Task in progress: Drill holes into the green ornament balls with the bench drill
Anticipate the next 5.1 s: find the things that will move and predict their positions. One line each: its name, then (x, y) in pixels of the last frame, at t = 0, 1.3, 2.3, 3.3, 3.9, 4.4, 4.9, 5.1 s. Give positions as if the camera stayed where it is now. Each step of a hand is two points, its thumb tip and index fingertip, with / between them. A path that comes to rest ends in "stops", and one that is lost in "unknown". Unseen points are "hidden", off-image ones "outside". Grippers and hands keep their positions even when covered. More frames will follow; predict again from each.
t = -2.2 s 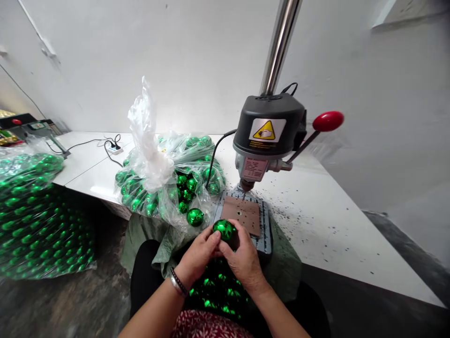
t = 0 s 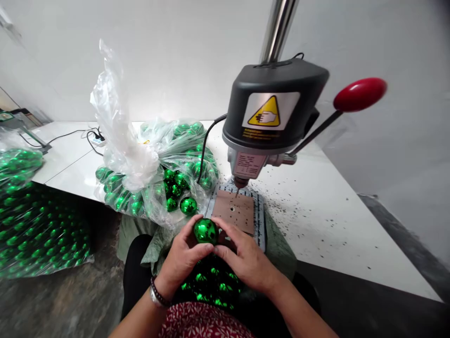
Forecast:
shiny green ornament ball: (205, 232) (234, 203) (235, 203) (233, 206) stops
drill feed lever with red knob: (359, 95) (359, 95) (359, 95) (347, 102) (359, 165) (345, 187) (316, 212) (341, 196)
left hand: (210, 243)/(202, 216) (240, 212)/(234, 195) (235, 213)/(235, 195) (239, 215)/(234, 196) stops
right hand: (216, 242)/(210, 219) (265, 225)/(257, 223) (236, 208)/(234, 195) (347, 76)/(333, 107) (337, 152)/(336, 160) (322, 175)/(326, 180) (299, 201)/(305, 202) (319, 176)/(323, 180)

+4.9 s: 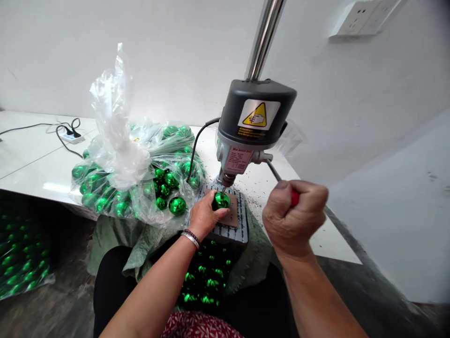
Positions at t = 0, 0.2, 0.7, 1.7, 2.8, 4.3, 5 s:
shiny green ornament ball: (221, 202) (221, 202) (196, 247) hidden hidden hidden hidden
shiny green ornament ball: (177, 206) (177, 206) (177, 204) (195, 205) (215, 200) (221, 201) (221, 200)
drill feed lever with red knob: (290, 196) (307, 181) (331, 125) (326, 125) (316, 105) (312, 177) (305, 183)
left hand: (227, 211)/(221, 195) (227, 210)/(221, 195) (195, 221)/(194, 204) (205, 206)/(202, 200) (229, 206)/(223, 191) (229, 209)/(221, 194) (228, 209)/(223, 196)
right hand: (280, 187)/(283, 188) (294, 165)/(295, 170) (321, 114)/(304, 123) (316, 114)/(321, 127) (313, 95)/(328, 109) (300, 165)/(299, 170) (291, 169)/(294, 172)

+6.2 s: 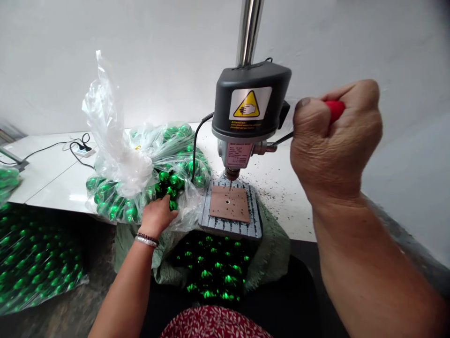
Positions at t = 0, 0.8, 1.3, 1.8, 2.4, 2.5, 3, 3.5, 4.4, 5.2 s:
shiny green ornament ball: (171, 205) (218, 198) (222, 196) (230, 198) (230, 197) (229, 198) (230, 198) (229, 197) hidden hidden
shiny green ornament ball: hidden (177, 181) (177, 181) (177, 181) (177, 181) (177, 181) (177, 181) (177, 181) (177, 180) (205, 200)
drill feed lever with red knob: (330, 111) (329, 110) (328, 110) (330, 117) (324, 157) (320, 165) (310, 180) (324, 148) (333, 105) (330, 105)
left hand: (176, 210)/(170, 198) (226, 200)/(220, 191) (231, 196)/(227, 191) (238, 204)/(231, 188) (237, 204)/(232, 192) (237, 205)/(232, 192) (237, 205)/(231, 193) (236, 206)/(231, 193) (179, 187)/(177, 173) (210, 202)/(209, 195)
right hand: (306, 100)/(308, 110) (305, 99)/(317, 109) (302, 98)/(323, 109) (310, 102)/(318, 112) (302, 147)/(306, 153) (301, 152)/(303, 157) (295, 166)/(295, 169) (301, 139)/(302, 145) (313, 96)/(306, 108) (303, 97)/(314, 107)

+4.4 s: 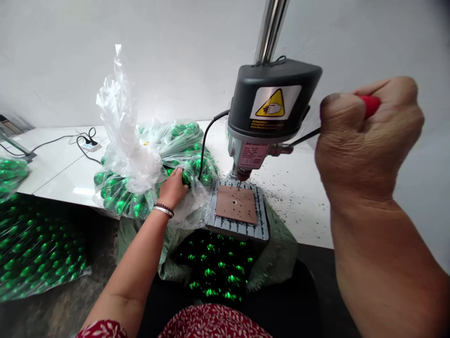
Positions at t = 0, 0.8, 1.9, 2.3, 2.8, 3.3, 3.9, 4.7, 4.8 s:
shiny green ornament ball: (184, 177) (213, 199) (238, 196) (236, 193) (237, 199) (234, 195) (239, 195) stops
drill feed lever with red knob: (366, 106) (361, 106) (341, 77) (342, 73) (343, 70) (347, 69) (348, 72) (364, 138) (357, 154)
left hand: (185, 185)/(184, 171) (219, 202)/(217, 194) (245, 203)/(239, 192) (242, 198)/(237, 189) (242, 207)/(240, 190) (240, 195)/(231, 185) (245, 202)/(236, 186) (245, 207)/(240, 190) (244, 207)/(241, 191)
right hand: (343, 95)/(332, 108) (331, 96)/(342, 108) (336, 64)/(326, 74) (338, 62)/(328, 68) (337, 62)/(333, 72) (335, 62)/(338, 81) (339, 64)/(352, 78) (347, 127)/(347, 141) (338, 139)/(337, 152)

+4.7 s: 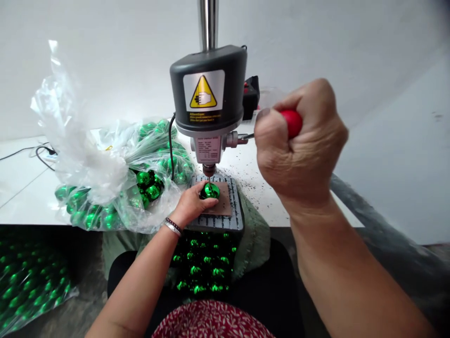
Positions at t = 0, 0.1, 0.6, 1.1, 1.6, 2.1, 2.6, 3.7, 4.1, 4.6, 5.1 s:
shiny green ornament ball: (210, 192) (211, 193) (210, 194) (206, 203) hidden hidden hidden hidden hidden hidden hidden
shiny green ornament ball: (153, 192) (153, 192) (153, 192) (153, 192) (153, 192) (156, 193) (160, 192) (207, 191) stops
drill feed lever with red knob: (288, 124) (288, 140) (268, 185) (285, 73) (291, 71) (292, 70) (290, 68) (275, 61) (281, 63) (299, 102) (291, 142)
left hand: (218, 201)/(214, 185) (217, 201)/(214, 186) (216, 202)/(211, 184) (211, 215)/(210, 197) (149, 195)/(152, 187) (157, 187)/(155, 187) (162, 200)/(157, 183) (212, 200)/(209, 181) (216, 201)/(212, 183) (216, 201)/(212, 185) (216, 202)/(212, 187)
right hand: (273, 114)/(277, 129) (268, 128)/(271, 140) (253, 176)/(255, 176) (262, 62)/(270, 83) (265, 66)/(268, 86) (268, 63)/(276, 81) (268, 61)/(279, 78) (268, 50)/(283, 68) (266, 55)/(282, 70) (274, 94)/(287, 109) (269, 134)/(267, 141)

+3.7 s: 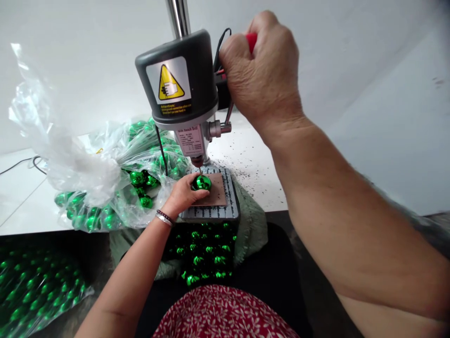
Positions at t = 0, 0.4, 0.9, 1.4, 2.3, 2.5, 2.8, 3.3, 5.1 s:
shiny green ornament ball: (202, 184) (204, 185) (204, 185) (204, 185) (204, 185) (203, 185) (198, 194) hidden hidden
drill feed lever with red knob: (249, 43) (255, 45) (274, 84) (271, 126) (260, 159) (258, 166) (257, 55) (263, 51) (263, 51)
left hand: (207, 192)/(202, 174) (210, 193)/(206, 176) (210, 193)/(206, 177) (210, 193)/(206, 179) (211, 194)/(205, 178) (210, 194)/(204, 177) (206, 202)/(200, 184) (175, 261)/(180, 240) (182, 236)/(189, 231)
right hand: (234, 33)/(250, 50) (233, 38)/(249, 52) (240, 78)/(254, 93) (240, 120)/(242, 127) (235, 159)/(237, 157) (234, 153)/(239, 151) (221, 27)/(233, 65) (221, 253)/(233, 253) (212, 234)/(218, 229)

